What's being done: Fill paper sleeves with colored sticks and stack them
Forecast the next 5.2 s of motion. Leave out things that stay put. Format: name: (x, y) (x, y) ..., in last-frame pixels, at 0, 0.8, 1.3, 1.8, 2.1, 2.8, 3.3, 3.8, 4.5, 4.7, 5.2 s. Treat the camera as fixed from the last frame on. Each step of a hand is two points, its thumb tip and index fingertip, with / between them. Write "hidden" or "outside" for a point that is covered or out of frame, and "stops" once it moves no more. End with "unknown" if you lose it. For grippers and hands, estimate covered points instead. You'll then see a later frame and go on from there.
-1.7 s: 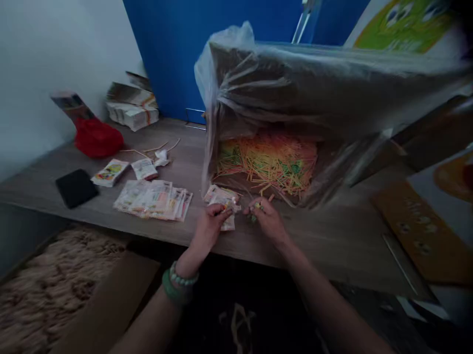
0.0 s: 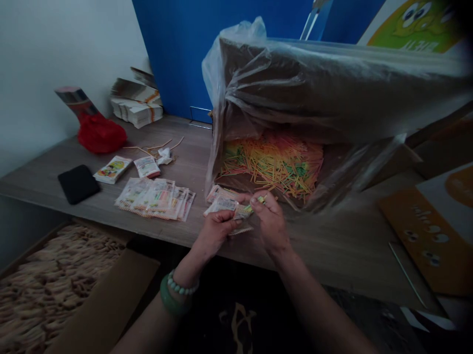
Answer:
printed paper sleeve: (223, 206) (219, 207) (160, 189) stops
printed paper sleeve: hidden hidden hidden (234, 202) (224, 200) (264, 228) (267, 232) (270, 235) (268, 237) (266, 233) (257, 216)
left hand: (245, 221)/(244, 223) (204, 201)/(211, 207) (175, 191)/(168, 181) (242, 207)/(237, 204) (233, 205)/(232, 206) (258, 229)/(264, 231) (259, 232)/(265, 232) (261, 235)/(268, 233) (256, 235)/(265, 234) (252, 234)/(261, 235) (252, 217)/(256, 221)
right hand: (250, 200)/(250, 203) (236, 214)/(233, 212) (236, 210)/(233, 204) (244, 208)/(241, 211) (264, 209)/(255, 208) (270, 213)/(271, 211) (288, 204)/(280, 203) (268, 189)/(262, 176) unknown

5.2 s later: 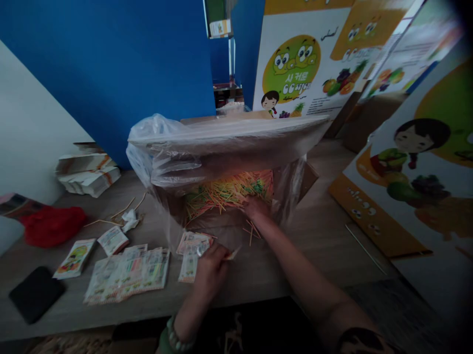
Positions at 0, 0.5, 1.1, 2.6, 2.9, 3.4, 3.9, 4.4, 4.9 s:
printed paper sleeve: (229, 255) (229, 204) (236, 210) (220, 227) (219, 228) (224, 219) (226, 206) (197, 226) (156, 255)
left hand: (224, 258)/(229, 261) (228, 202)/(228, 193) (236, 209)/(236, 205) (222, 222)/(223, 222) (221, 222)/(223, 222) (223, 217)/(227, 219) (222, 210)/(228, 208) (201, 209)/(204, 205) (158, 243)/(156, 253)
right hand: (245, 203)/(243, 204) (226, 209)/(220, 207) (228, 212)/(225, 211) (227, 206)/(226, 208) (225, 208)/(223, 209) (225, 202)/(224, 202) (225, 207)/(224, 204) (228, 205)/(226, 205) (226, 211)/(226, 211)

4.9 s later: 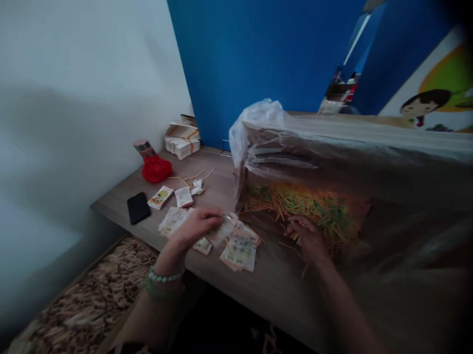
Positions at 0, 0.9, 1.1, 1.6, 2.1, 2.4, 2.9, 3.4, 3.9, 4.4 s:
printed paper sleeve: (222, 228) (276, 239) (279, 242) (284, 240) (280, 237) (277, 239) (205, 227) (195, 227) stops
bunch of colored sticks: (294, 229) (307, 228) (302, 222) (292, 233) hidden hidden hidden hidden hidden hidden
left hand: (226, 219)/(221, 226) (282, 237)/(278, 240) (284, 240)/(275, 245) (289, 242)/(275, 247) (282, 231)/(284, 235) (280, 236)/(282, 236) (209, 214)/(212, 212) (240, 246)/(237, 247) (243, 252)/(235, 235) (265, 267)/(265, 258)
right hand: (292, 221)/(291, 220) (316, 209)/(314, 214) (315, 206)/(309, 211) (300, 220)/(296, 226) (293, 230)/(282, 221) (283, 236)/(285, 245) (292, 250)/(288, 244) (279, 263)/(272, 266) (261, 239)/(257, 240) (324, 263)/(319, 259)

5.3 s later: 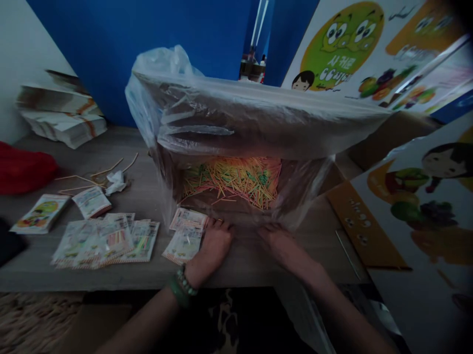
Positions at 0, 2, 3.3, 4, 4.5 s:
bunch of colored sticks: hidden hidden hidden (240, 192) (219, 220)
left hand: (231, 232)/(233, 232) (229, 237)/(233, 238) (235, 189)/(238, 181) (221, 223)/(224, 226) (213, 225)/(215, 221)
right hand: (263, 238)/(258, 237) (224, 193)/(219, 193) (226, 192)/(225, 196) (237, 192)/(234, 195) (223, 220)/(223, 224)

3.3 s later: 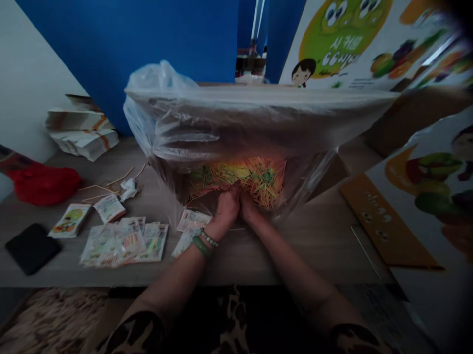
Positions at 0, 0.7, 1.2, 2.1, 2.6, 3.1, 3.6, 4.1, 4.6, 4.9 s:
printed paper sleeve: hidden hidden (185, 249) (188, 243) (187, 219) (216, 221) (220, 211) stops
bunch of colored sticks: hidden (241, 193) (222, 222) (236, 195) (234, 198) (236, 199) (242, 195) (235, 191) (227, 197) (226, 199)
left hand: (237, 190)/(240, 182) (225, 224)/(229, 227) (216, 226)/(218, 223) (183, 243)/(184, 244) (188, 217)/(195, 220) (210, 226)/(220, 221) (226, 209)/(224, 212) (228, 214)/(221, 220) (231, 214)/(229, 215) (229, 209)/(226, 218)
right hand: (229, 194)/(228, 198) (238, 194)/(235, 196) (226, 222)/(226, 226) (235, 196)/(236, 193) (236, 194)/(234, 193) (237, 194)/(236, 195) (243, 188)/(242, 191) (240, 172)/(239, 178) (231, 184)/(231, 190) (222, 191)/(222, 197)

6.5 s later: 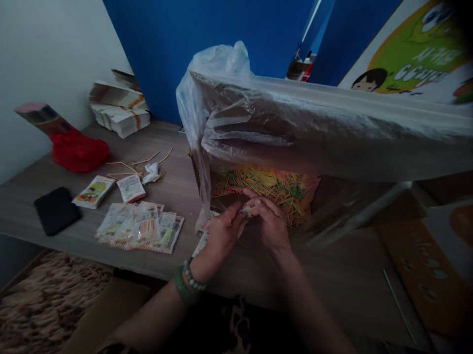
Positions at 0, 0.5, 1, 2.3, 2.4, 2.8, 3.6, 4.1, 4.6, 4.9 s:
stack of filled paper sleeves: hidden hidden hidden (157, 228) (158, 228) (159, 228) (159, 235) (157, 238) (151, 252) (145, 252)
left hand: (246, 214)/(246, 207) (251, 199)/(248, 202) (253, 210)/(249, 195) (152, 229)/(146, 226) (154, 230)/(149, 226) (154, 228)/(140, 229) (151, 241)/(151, 229) (149, 250)/(141, 248) (143, 268)/(145, 241) (145, 279)/(146, 239)
right hand: (257, 201)/(248, 205) (254, 198)/(249, 191) (263, 204)/(261, 206) (166, 234)/(177, 235) (167, 234)/(177, 234) (167, 234)/(173, 233) (165, 244)/(170, 241) (158, 249)/(170, 226) (154, 264)/(160, 239) (149, 265)/(163, 228)

